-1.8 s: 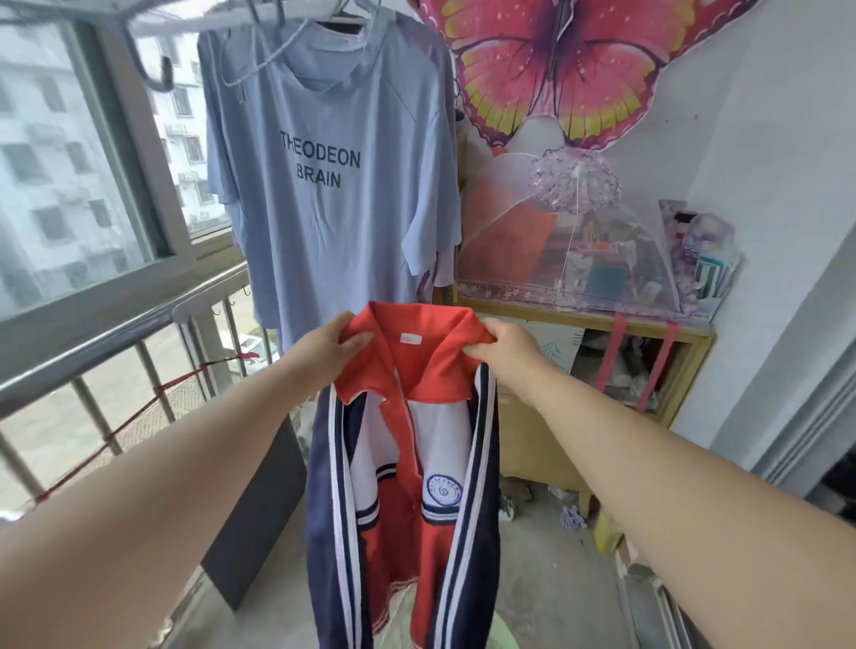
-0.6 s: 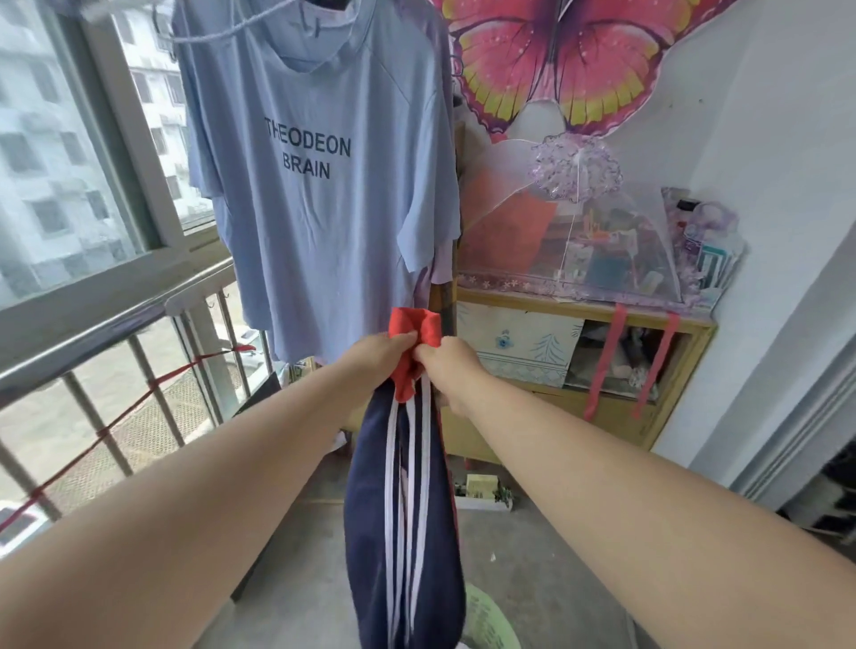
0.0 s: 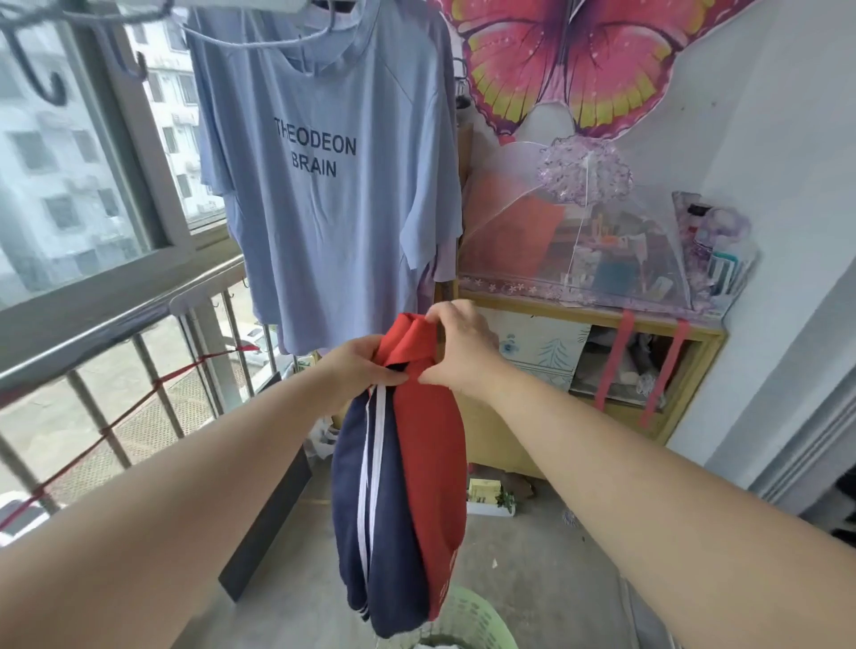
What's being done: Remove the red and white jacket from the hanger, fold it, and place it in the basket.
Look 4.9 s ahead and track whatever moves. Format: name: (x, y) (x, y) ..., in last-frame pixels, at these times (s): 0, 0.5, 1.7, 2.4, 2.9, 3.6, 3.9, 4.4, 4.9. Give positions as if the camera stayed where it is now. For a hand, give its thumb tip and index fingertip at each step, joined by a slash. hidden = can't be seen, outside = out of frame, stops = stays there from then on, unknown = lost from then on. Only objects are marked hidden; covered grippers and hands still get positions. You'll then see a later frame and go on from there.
red, white and navy jacket: (401, 475) (414, 489) (452, 461) (414, 456) (402, 472) (408, 459) (406, 444) (361, 457) (372, 482)
left hand: (405, 383)/(414, 356) (385, 373)/(378, 355) (417, 462)/(397, 449) (294, 432)/(298, 413) (362, 397)/(363, 412) (401, 440)/(417, 440) (415, 398)/(417, 400) (371, 297)/(378, 312) (366, 340)/(384, 358)
right hand: (423, 377)/(422, 321) (416, 373)/(413, 339) (474, 325)/(480, 288) (475, 367)/(466, 333) (435, 355)/(412, 316) (393, 304)/(401, 253) (405, 278)/(433, 243) (430, 418)/(392, 405) (405, 407)/(382, 392)

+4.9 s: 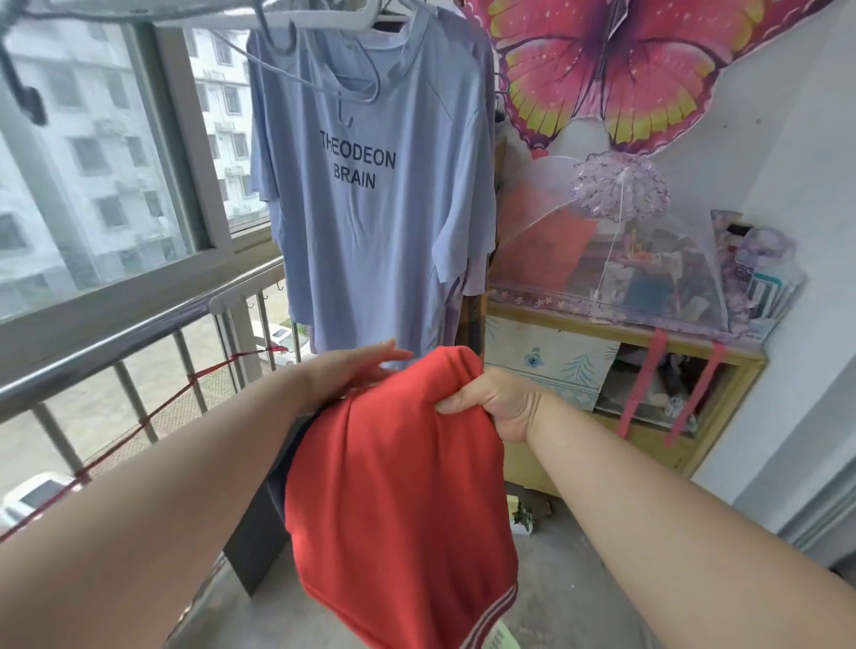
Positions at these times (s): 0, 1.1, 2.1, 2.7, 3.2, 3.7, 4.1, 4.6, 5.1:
red, white and navy jacket: (399, 488) (397, 439) (454, 392) (453, 441) (459, 567) outside outside outside outside
left hand: (398, 348)/(415, 366) (378, 331)/(385, 359) (401, 347)/(401, 360) (415, 397)/(421, 399) (429, 491)/(427, 518) (448, 620)/(435, 621) (444, 642)/(422, 646) outside/(424, 645) (469, 618)/(464, 631)
right hand: (435, 416)/(413, 400) (467, 402)/(469, 407) (555, 411)/(564, 391) (537, 396)/(500, 413) (490, 540)/(491, 533) (490, 644)/(494, 634) outside outside (484, 643)/(499, 629)

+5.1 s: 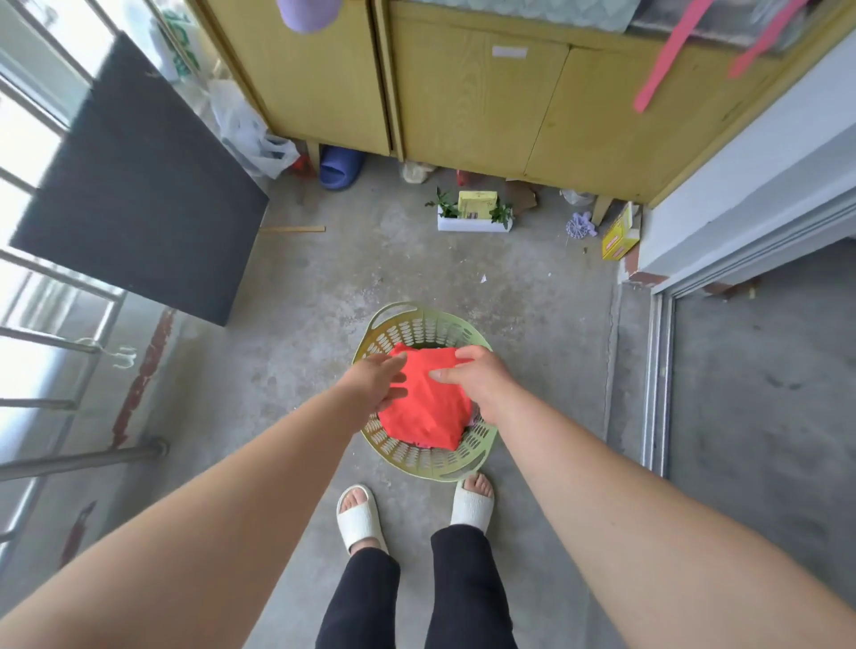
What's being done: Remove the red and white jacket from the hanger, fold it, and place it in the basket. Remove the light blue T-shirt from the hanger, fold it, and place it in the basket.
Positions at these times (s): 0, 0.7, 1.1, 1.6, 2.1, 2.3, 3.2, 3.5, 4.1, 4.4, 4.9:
light blue printed T-shirt: hidden hidden hidden hidden hidden hidden hidden hidden outside outside (207, 49)
left hand: (406, 356)/(404, 366) outside/(332, 18) unknown
right hand: (426, 377)/(450, 355) outside unknown

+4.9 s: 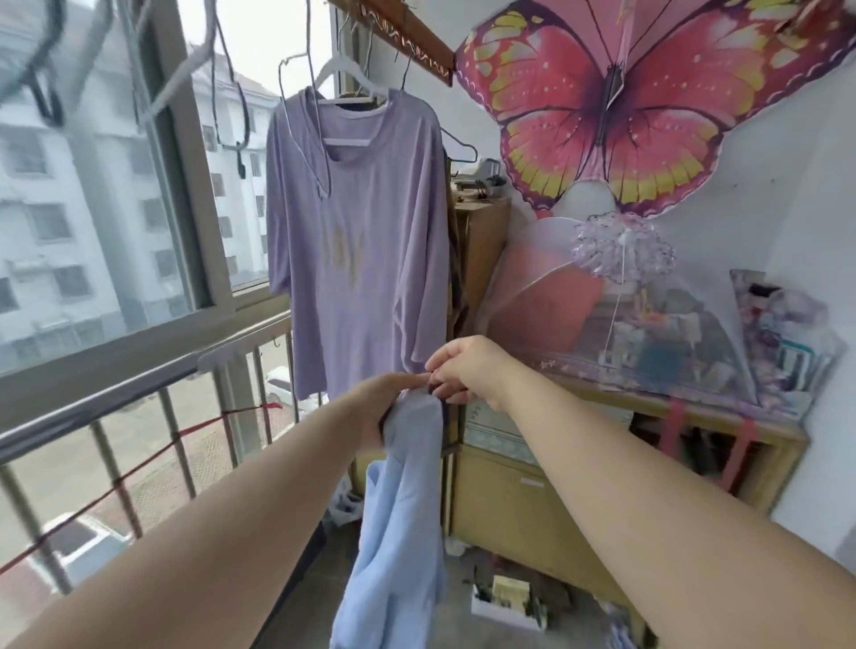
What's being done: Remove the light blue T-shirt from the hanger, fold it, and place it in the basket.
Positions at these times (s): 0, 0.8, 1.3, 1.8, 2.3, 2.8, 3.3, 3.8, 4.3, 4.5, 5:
light blue printed T-shirt: (399, 522) (456, 554) (456, 553) (451, 559) (440, 571) (444, 588) (432, 612) (441, 621) (465, 614) (465, 619) (446, 598)
left hand: (435, 384)/(439, 400) (411, 425)/(421, 402) (394, 536)/(394, 544) (338, 526)/(342, 534) (354, 512)/(345, 509) (374, 489)/(367, 513) (423, 504)/(413, 516) (436, 518)/(458, 508) (476, 539)/(467, 511) (475, 516)/(455, 513) (483, 490)/(464, 498)
right hand: (439, 379)/(427, 374) (441, 427)/(449, 436) (456, 405)/(445, 405) (497, 414)/(478, 419) (517, 436)/(498, 438) (521, 458)/(530, 477) (481, 495)/(476, 518) (444, 507)/(447, 520) (468, 532)/(459, 535) (480, 534)/(479, 521) (519, 550)/(528, 542)

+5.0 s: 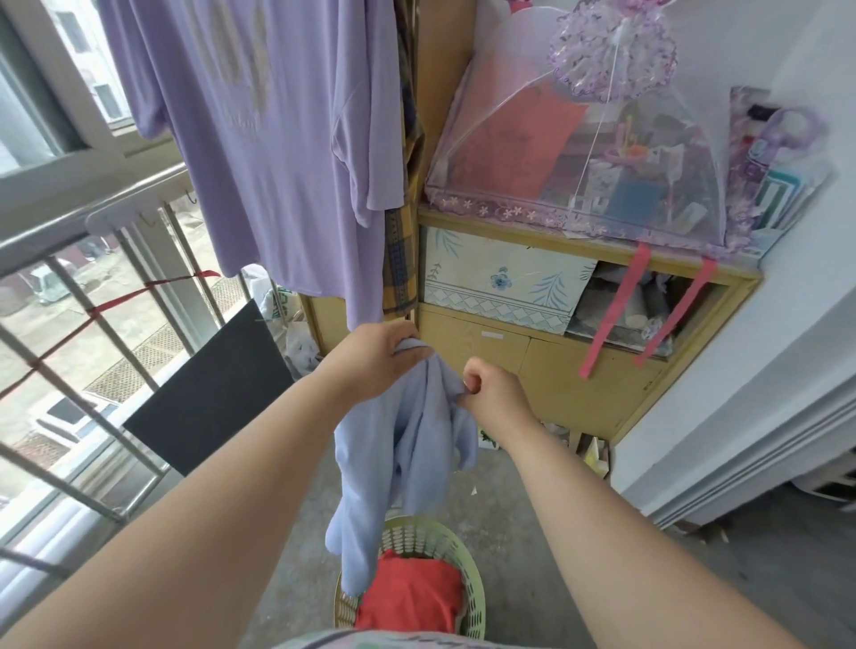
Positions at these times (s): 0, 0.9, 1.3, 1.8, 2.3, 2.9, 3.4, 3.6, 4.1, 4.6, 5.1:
light blue printed T-shirt: (399, 442) (395, 440) (397, 422) (415, 406) (406, 438) (411, 431) (381, 396) (387, 394) (425, 363) (398, 352) (398, 388)
left hand: (428, 345)/(408, 354) (429, 331)/(405, 339) (404, 350)/(398, 333) (385, 340)/(375, 331) (376, 363)/(381, 368) (383, 347)/(402, 312) (384, 344)/(405, 296) (381, 330)/(409, 285) (368, 340)/(394, 317) (330, 432)/(355, 431) (372, 314)/(372, 318)
right hand: (467, 398)/(475, 391) (447, 386)/(436, 384) (463, 367)/(464, 373) (478, 357)/(471, 369) (488, 366)/(472, 367) (425, 383)/(431, 386) (423, 374)/(417, 366) (406, 393)/(395, 388) (450, 390)/(425, 384) (405, 346)/(403, 339) (423, 369)/(412, 374)

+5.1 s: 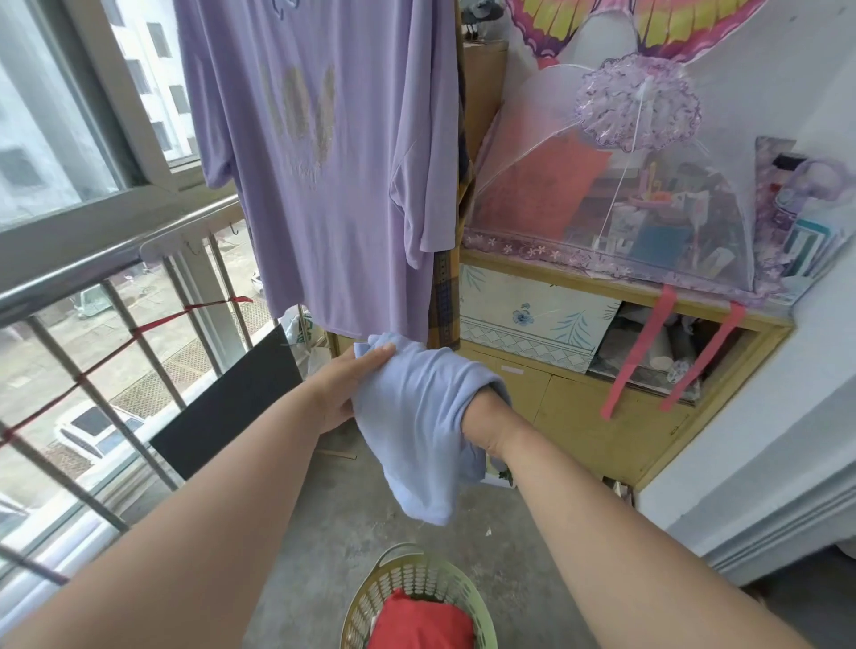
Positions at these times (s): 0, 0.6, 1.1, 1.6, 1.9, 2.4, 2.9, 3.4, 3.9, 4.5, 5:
light blue printed T-shirt: (421, 422) (415, 436) (417, 422) (444, 428) (440, 437) (391, 474) (434, 487) (470, 547) (439, 624) (415, 647) (415, 647)
left hand: (400, 348)/(399, 351) (385, 392)/(396, 385) (354, 357)/(373, 362) (402, 428)/(418, 386) (420, 437)/(418, 358) (411, 415)/(385, 411) (418, 438)/(436, 447) (381, 485)/(389, 483) (397, 536)/(402, 529) (400, 548)/(404, 540) (405, 501)/(409, 492)
right hand: (447, 403)/(435, 408) (435, 399)/(431, 385) (464, 373)/(460, 368) (456, 386)/(475, 355) (447, 395)/(475, 340) (469, 385)/(473, 379) (424, 435)/(440, 441) (479, 514)/(481, 507) (451, 595)/(451, 583) (468, 599)/(472, 581) (439, 529)/(445, 507)

